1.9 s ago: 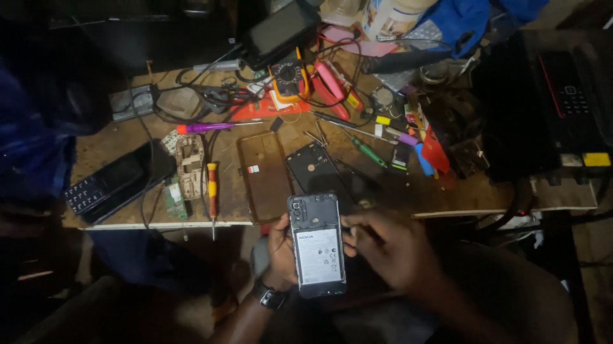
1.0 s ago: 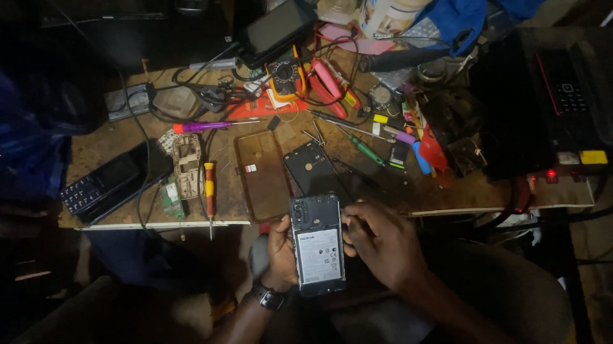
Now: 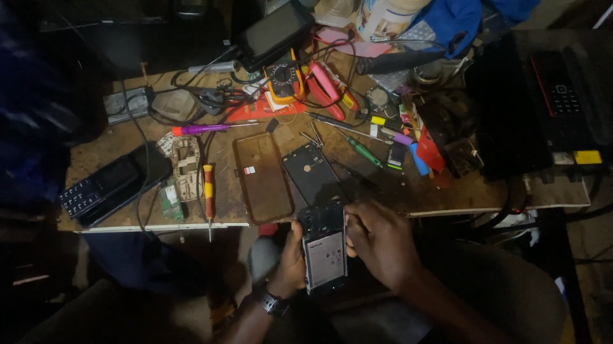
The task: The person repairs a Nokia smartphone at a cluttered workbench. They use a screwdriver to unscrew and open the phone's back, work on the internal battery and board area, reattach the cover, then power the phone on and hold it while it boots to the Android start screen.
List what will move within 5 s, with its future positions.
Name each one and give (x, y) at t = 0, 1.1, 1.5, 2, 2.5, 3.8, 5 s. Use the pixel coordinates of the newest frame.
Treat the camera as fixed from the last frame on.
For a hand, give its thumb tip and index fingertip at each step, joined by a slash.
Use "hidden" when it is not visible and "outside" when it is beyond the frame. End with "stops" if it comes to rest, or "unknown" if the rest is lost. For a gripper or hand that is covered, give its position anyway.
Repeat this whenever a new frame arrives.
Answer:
left hand: (293, 224)/(347, 222) (288, 214)/(350, 227) (289, 214)/(349, 226) (285, 214)/(332, 228) (289, 211)/(339, 222) (298, 212)/(348, 229) (296, 213)/(353, 227)
right hand: (352, 220)/(346, 212) (360, 209)/(350, 207) (384, 175)/(361, 157) (328, 224)/(317, 185) (332, 223)/(324, 194) (329, 212)/(307, 204) (337, 204)/(324, 204)

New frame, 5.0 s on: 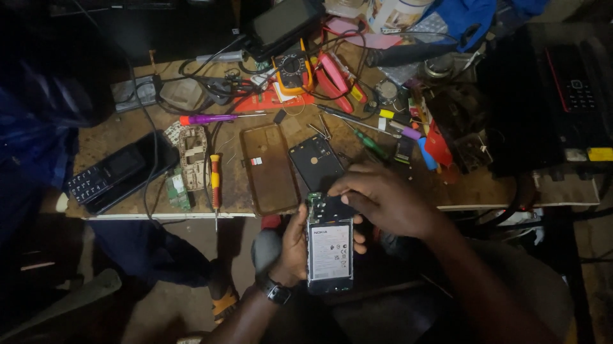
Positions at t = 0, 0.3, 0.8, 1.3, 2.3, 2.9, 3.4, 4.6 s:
small black motherboard cover plate: (334, 208) (354, 156) (322, 159) (316, 157) stops
left hand: (302, 206)/(359, 220) (295, 205)/(356, 217) (285, 210)/(337, 210) (297, 210)/(324, 203) (296, 225)/(316, 235) (295, 225)/(316, 231) (300, 221)/(321, 230) (300, 224)/(323, 234)
right hand: (344, 196)/(331, 196) (369, 149)/(361, 138) (332, 164)/(328, 150) (343, 221)/(340, 209) (343, 229)/(341, 224) (333, 229)/(333, 221) (324, 224)/(318, 217) (337, 228)/(336, 220)

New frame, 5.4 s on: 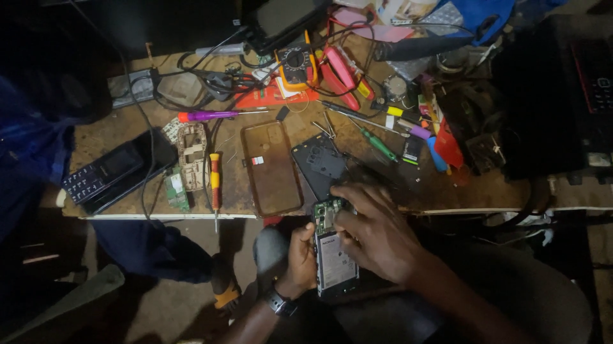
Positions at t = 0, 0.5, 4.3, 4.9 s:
Nokia smartphone: (335, 247) (336, 250) (349, 280) (355, 282)
right hand: (342, 238)/(344, 230) (349, 242)/(347, 231) (360, 279)/(364, 239) (360, 291)/(359, 239)

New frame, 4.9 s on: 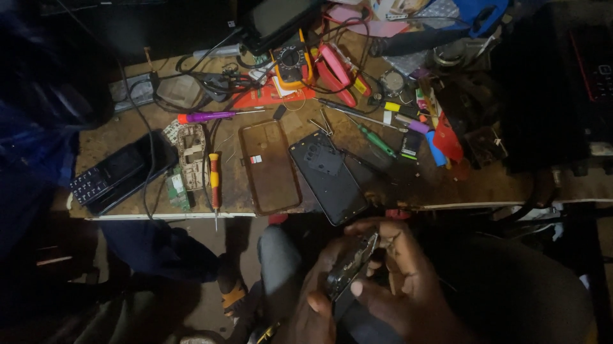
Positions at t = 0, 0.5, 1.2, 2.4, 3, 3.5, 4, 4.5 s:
Nokia smartphone: (349, 274) (348, 274) (332, 269) (329, 252) (329, 254) (331, 247) (337, 241) (334, 234)
left hand: (315, 285)/(371, 244) (317, 296)/(362, 239) (311, 248)/(339, 224) (300, 245)/(306, 253) (303, 248)/(322, 256) (333, 249)/(327, 191) (334, 249)/(317, 187) (330, 245)/(308, 182)
right hand: (355, 284)/(354, 232) (348, 282)/(356, 232) (341, 262)/(357, 207) (329, 267)/(319, 252) (327, 271)/(320, 255) (342, 257)/(337, 252) (348, 256)/(343, 256) (342, 247)/(343, 250)

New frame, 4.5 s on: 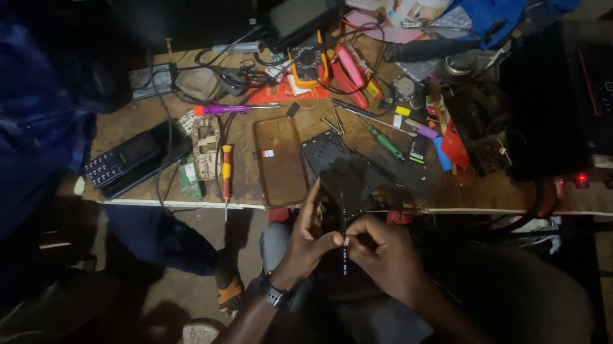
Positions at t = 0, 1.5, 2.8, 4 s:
Nokia smartphone: (343, 227) (341, 226) (331, 218) (330, 219)
left hand: (340, 236)/(319, 177) (339, 236)/(317, 177) (317, 217)/(306, 176) (296, 208)/(330, 221)
right hand: (349, 241)/(350, 244) (346, 239)/(350, 245) (348, 231)/(350, 216) (360, 218)/(352, 208)

